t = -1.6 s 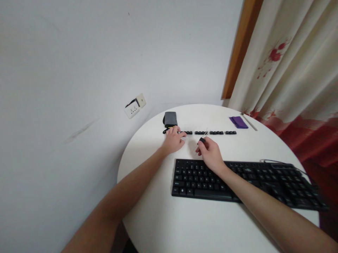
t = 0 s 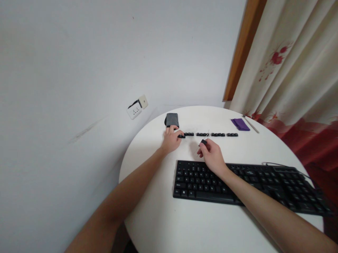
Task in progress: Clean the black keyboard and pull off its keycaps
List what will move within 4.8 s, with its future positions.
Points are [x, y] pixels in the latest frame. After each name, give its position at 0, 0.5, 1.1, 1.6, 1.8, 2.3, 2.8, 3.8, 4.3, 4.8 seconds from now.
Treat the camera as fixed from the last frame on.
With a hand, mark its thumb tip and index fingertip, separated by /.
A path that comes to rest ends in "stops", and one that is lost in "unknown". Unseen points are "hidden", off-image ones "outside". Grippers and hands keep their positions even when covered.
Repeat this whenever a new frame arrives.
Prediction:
wire keycap puller with black handle: [204, 143] [204, 142] [204, 143] [204, 143] [204, 143] [201, 144] [195, 160] [201, 144] [208, 138] [209, 138]
black keycap: hidden hidden hidden hidden hidden hidden hidden [195, 157] [200, 148] [196, 141]
left hand: [177, 138]/[183, 136] [177, 138]/[182, 134] [175, 140]/[173, 138] [175, 140]/[175, 138] [175, 141]/[175, 138] [177, 139]/[177, 140] [188, 172]/[189, 165] [195, 161]/[196, 158] [200, 151]/[202, 147] [196, 144]/[195, 141]
right hand: [200, 143]/[201, 148] [200, 143]/[201, 149] [200, 143]/[201, 149] [200, 143]/[201, 148] [200, 143]/[201, 148] [198, 146]/[199, 151] [194, 164]/[200, 169] [198, 145]/[200, 151] [205, 139]/[206, 142] [206, 138]/[207, 142]

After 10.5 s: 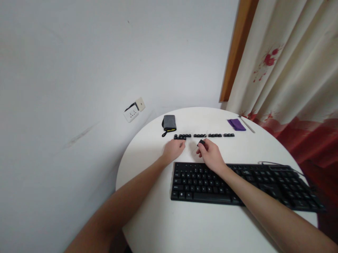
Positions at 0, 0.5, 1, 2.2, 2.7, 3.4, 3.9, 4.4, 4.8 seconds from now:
wire keycap puller with black handle: [202, 143] [201, 143] [201, 143] [201, 143] [201, 143] [200, 144] [200, 144] [196, 148] [196, 154]
left hand: [184, 144]/[185, 146] [183, 144]/[186, 142] [184, 144]/[186, 145] [180, 141]/[182, 143] [182, 141]/[178, 128] [183, 141]/[180, 127] [183, 140]/[180, 127] [187, 149]/[188, 148] [191, 174]/[191, 168]
right hand: [199, 144]/[200, 148] [198, 144]/[199, 148] [199, 144]/[200, 149] [198, 144]/[199, 149] [198, 144]/[199, 149] [197, 145]/[198, 150] [198, 146]/[198, 150] [195, 150]/[196, 155] [196, 158]/[197, 163]

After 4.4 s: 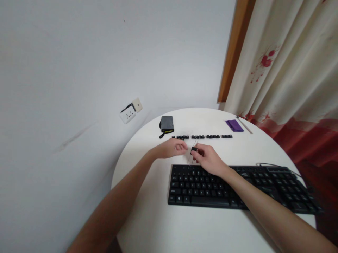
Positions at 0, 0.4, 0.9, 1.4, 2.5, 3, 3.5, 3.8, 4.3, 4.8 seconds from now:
wire keycap puller with black handle: [194, 150] [194, 156] [197, 165] [198, 149] [205, 140] [208, 139] [207, 139] stops
black keycap: hidden [194, 170] [194, 172] [193, 160] [198, 152] [187, 138] [186, 142] stops
left hand: [185, 150]/[186, 149] [190, 177]/[189, 171] [194, 180]/[190, 173] [196, 166]/[196, 165] [200, 154]/[200, 152] [191, 141]/[190, 139] [188, 145]/[189, 139] [186, 143]/[187, 142] [185, 143]/[187, 140] [185, 142]/[186, 136]
right hand: [193, 152]/[194, 156] [194, 160]/[195, 166] [198, 171]/[198, 173] [194, 149]/[198, 154] [200, 140]/[202, 144] [203, 138]/[203, 142] [202, 139]/[203, 143] stops

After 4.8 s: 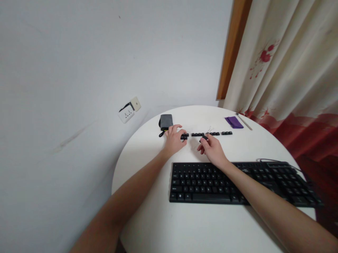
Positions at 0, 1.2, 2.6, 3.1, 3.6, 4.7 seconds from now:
wire keycap puller with black handle: [204, 138] [204, 136] [199, 156] [205, 137] [207, 135] [210, 135]
black keycap: hidden hidden [199, 168] [199, 148] [201, 147] [192, 139]
left hand: [185, 140]/[186, 135] [185, 140]/[186, 132] [201, 177]/[205, 170] [201, 153]/[201, 149] [201, 150]/[203, 148] [194, 141]/[194, 140]
right hand: [200, 138]/[201, 142] [200, 138]/[201, 142] [199, 161]/[201, 165] [202, 138]/[203, 143] [204, 137]/[204, 139] [207, 135]/[207, 138]

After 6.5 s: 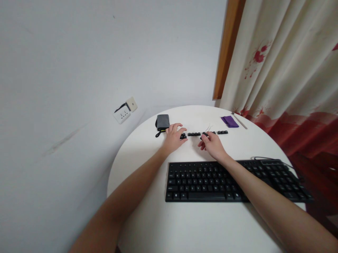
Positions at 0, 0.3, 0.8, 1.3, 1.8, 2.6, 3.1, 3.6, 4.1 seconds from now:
black keyboard: [236, 181] [236, 181] [236, 181] [236, 181] [231, 180] [221, 180] stops
wire keycap puller with black handle: [204, 134] [204, 134] [205, 134] [206, 133] [216, 124] [189, 152] [187, 155] [198, 139] [199, 139]
black keycap: hidden hidden hidden hidden hidden [188, 166] [188, 168] [193, 151] [194, 151]
left hand: [186, 139]/[187, 131] [185, 140]/[186, 131] [183, 139]/[186, 131] [179, 130]/[180, 129] [201, 208]/[204, 162] [185, 157]/[184, 160] [187, 173]/[184, 167] [193, 156]/[193, 151] [194, 154]/[196, 154]
right hand: [201, 135]/[202, 139] [200, 135]/[202, 139] [200, 135]/[201, 139] [201, 134]/[202, 138] [214, 122]/[214, 127] [187, 156]/[190, 163] [186, 160]/[186, 164] [194, 141]/[196, 145] [195, 142]/[196, 143]

